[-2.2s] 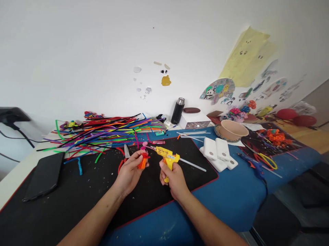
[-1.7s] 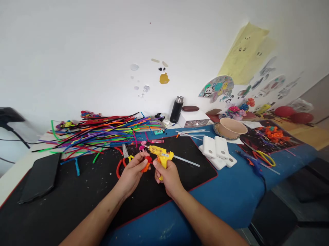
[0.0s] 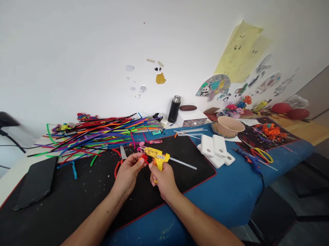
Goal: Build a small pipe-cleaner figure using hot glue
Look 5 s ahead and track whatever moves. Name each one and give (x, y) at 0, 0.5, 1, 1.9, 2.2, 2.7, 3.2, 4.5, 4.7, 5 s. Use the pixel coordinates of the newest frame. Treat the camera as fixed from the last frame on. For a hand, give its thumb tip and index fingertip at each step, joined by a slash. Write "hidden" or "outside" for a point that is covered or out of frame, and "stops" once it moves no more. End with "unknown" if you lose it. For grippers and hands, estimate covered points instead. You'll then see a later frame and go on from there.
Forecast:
orange and red pipe-cleaner figure: (143, 159) (144, 162) (145, 164) (147, 168) (145, 169) (146, 170) (151, 165) stops
left hand: (146, 159)/(143, 154) (145, 158)/(141, 155) (146, 160)/(144, 156) (149, 162)/(150, 159) (148, 162)/(147, 159) (150, 167)/(148, 164) (149, 160)/(149, 157) (152, 167)/(152, 164) (153, 168)/(154, 165) (153, 169)/(155, 165)
right hand: (148, 163)/(153, 169) (150, 161)/(154, 167) (150, 162)/(154, 168) (152, 163)/(156, 173) (151, 164)/(153, 168) (151, 166)/(154, 172) (155, 160)/(159, 170) (157, 158)/(159, 174) (155, 159)/(158, 173) (155, 159)/(157, 170)

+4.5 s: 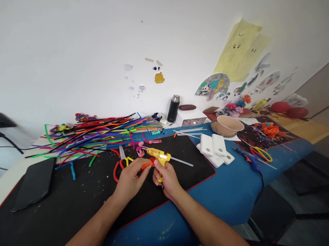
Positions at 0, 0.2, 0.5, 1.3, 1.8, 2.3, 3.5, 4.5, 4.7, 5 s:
left hand: (151, 167)/(151, 164) (152, 168)/(153, 165) (152, 169)/(154, 165) (150, 167)/(151, 164) (149, 164)/(147, 160) (136, 152)/(132, 155) (152, 169)/(154, 162) (151, 168)/(154, 164) stops

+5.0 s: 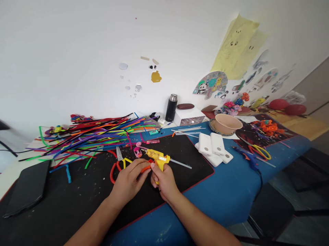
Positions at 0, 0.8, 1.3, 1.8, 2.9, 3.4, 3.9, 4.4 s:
yellow hot glue gun: (160, 158) (159, 158) (160, 158) (155, 153) (152, 150) stops
orange and red pipe-cleaner figure: (148, 166) (148, 165) (146, 166) (145, 163) (140, 160) stops
left hand: (148, 169)/(151, 166) (148, 168)/(151, 166) (146, 167)/(150, 165) (146, 167)/(148, 162) (141, 162)/(143, 159) (141, 163)/(143, 159) (141, 163)/(143, 159) (143, 164)/(145, 160)
right hand: (152, 162)/(156, 176) (153, 161)/(155, 175) (153, 161)/(156, 176) (149, 157)/(152, 168) (147, 154)/(149, 164) stops

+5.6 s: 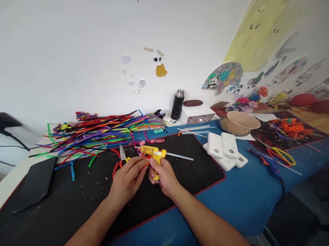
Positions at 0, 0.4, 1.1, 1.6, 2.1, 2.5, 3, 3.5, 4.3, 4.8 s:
yellow hot glue gun: (155, 153) (153, 154) (177, 155) (183, 156) (185, 159) stops
orange and red pipe-cleaner figure: (148, 160) (148, 160) (145, 162) (146, 162) (147, 163) (147, 164) (145, 165) stops
right hand: (151, 157)/(153, 170) (152, 155)/(152, 173) (177, 151)/(172, 160) (185, 148)/(179, 159) (188, 160)/(184, 171) (165, 162)/(161, 164) (148, 158)/(148, 168) (149, 159)/(147, 165) (148, 164)/(144, 164) (149, 164)/(147, 166)

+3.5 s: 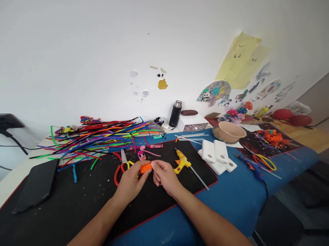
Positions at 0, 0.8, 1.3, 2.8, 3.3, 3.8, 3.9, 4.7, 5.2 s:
left hand: (149, 169)/(151, 164) (148, 169)/(151, 165) (150, 168)/(151, 164) (150, 169)/(152, 156) (152, 171)/(156, 160) (154, 173)/(152, 158) (154, 174)/(153, 159) (153, 173)/(155, 160) (153, 174)/(156, 161)

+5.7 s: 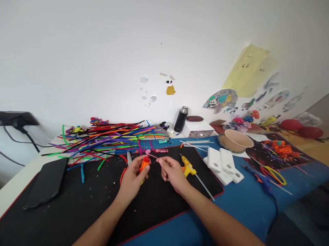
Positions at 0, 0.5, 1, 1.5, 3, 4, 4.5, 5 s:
orange and red pipe-cleaner figure: (145, 164) (130, 155) (133, 156) (133, 156) (137, 158) (129, 161) (122, 157) (137, 164)
long red pipe cleaner: hidden hidden hidden hidden hidden (137, 160) (137, 165) (145, 170)
left hand: (151, 165)/(148, 157) (134, 153)/(133, 151) (136, 153)/(136, 152) (136, 153)/(137, 152) (140, 154)/(143, 154) (136, 153)/(137, 152) (132, 152)/(130, 155) (147, 162)/(144, 166)
right hand: (159, 159)/(156, 162) (136, 130)/(136, 132) (133, 128)/(133, 130) (135, 128)/(134, 129) (133, 129)/(133, 130) (149, 170)/(150, 175) (146, 185)/(150, 191) (142, 174)/(143, 179)

